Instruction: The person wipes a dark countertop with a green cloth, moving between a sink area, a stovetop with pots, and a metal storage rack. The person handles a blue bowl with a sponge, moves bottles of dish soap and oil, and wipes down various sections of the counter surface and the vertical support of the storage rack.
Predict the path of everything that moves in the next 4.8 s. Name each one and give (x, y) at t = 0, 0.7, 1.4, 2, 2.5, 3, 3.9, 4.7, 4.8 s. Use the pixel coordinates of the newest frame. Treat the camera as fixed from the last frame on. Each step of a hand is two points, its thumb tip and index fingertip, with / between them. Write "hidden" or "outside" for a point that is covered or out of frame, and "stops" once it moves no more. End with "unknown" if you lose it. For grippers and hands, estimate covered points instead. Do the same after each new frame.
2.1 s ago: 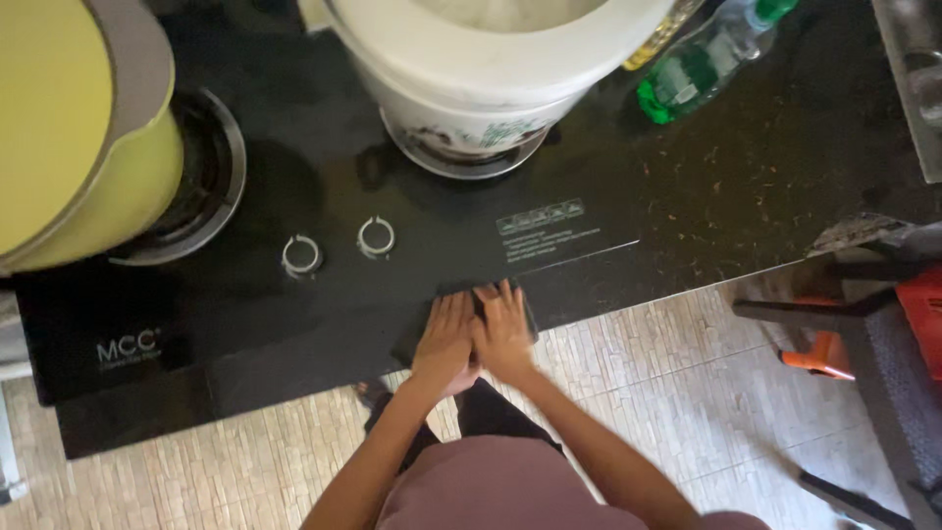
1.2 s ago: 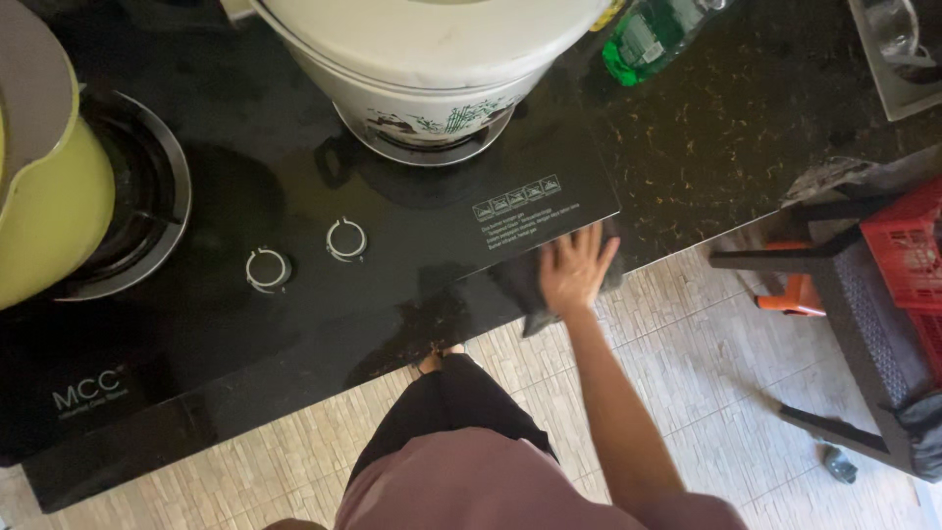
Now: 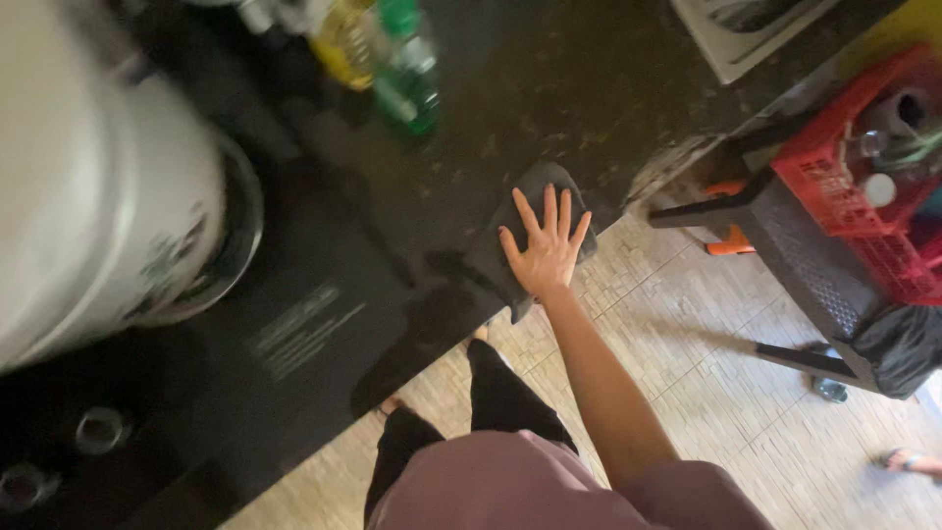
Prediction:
dark gray cloth: (533, 240) (499, 267) (493, 285) (561, 180) (645, 110) (662, 142) (571, 247) (607, 309) (612, 283)
left hand: (409, 377)/(403, 329) (491, 285)/(477, 260) (480, 282)/(455, 253) (557, 169)/(537, 138) (643, 95)/(630, 64) (671, 138)/(668, 108) (563, 244)/(539, 214) (600, 305)/(572, 274) (603, 285)/(575, 255)
right hand: (501, 233)/(516, 191) (446, 301)/(424, 254) (481, 269)/(468, 232) (557, 160)/(550, 123) (642, 96)/(643, 60) (670, 134)/(678, 103) (556, 216)/(542, 184) (598, 284)/(585, 261) (605, 267)/(587, 240)

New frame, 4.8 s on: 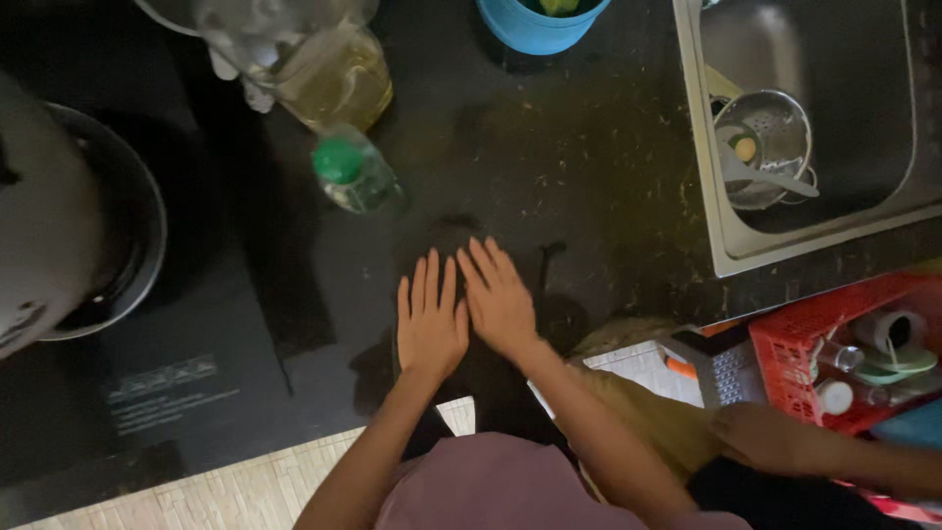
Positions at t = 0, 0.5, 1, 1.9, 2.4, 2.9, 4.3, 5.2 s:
dark gray cloth: (471, 306) (602, 210) (629, 274) (491, 384) (484, 313) (435, 269) (442, 318) (480, 329)
left hand: (465, 304)/(450, 261) (599, 207)/(594, 159) (635, 287)/(648, 244) (495, 402)/(493, 384) (486, 328)/(477, 284) (449, 301)/(404, 264) (474, 374)/(464, 339) (491, 347)/(461, 307)
right hand: (471, 287)/(465, 251) (615, 178)/(620, 140) (658, 258)/(684, 230) (527, 377)/(523, 370) (497, 277)/(519, 243) (406, 216)/(420, 172) (412, 315)/(393, 292) (462, 316)/(448, 280)

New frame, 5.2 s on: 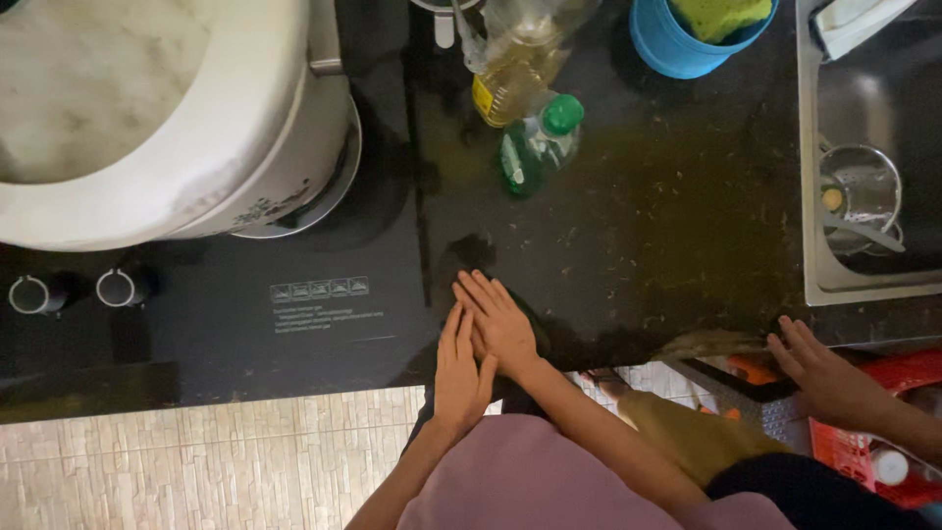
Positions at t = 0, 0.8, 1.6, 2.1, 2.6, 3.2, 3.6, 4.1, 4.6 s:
dark gray cloth: (483, 336) (558, 250) (620, 293) (442, 297) (373, 299) (363, 284) (388, 300) (489, 344) (521, 356)
left hand: (491, 354)/(467, 312) (565, 274)/(532, 225) (581, 355)/(590, 316) (434, 353)/(425, 328) (349, 298)/(342, 292) (366, 269)/(321, 244) (394, 281)/(360, 247) (500, 352)/(483, 313) (532, 345)/(491, 313)
right hand: (467, 321)/(459, 284) (545, 201)/(554, 161) (622, 274)/(654, 244) (428, 291)/(429, 248) (396, 315)/(393, 274) (389, 312)/(376, 274) (411, 324)/(405, 295) (512, 387)/(508, 366) (544, 400)/(548, 366)

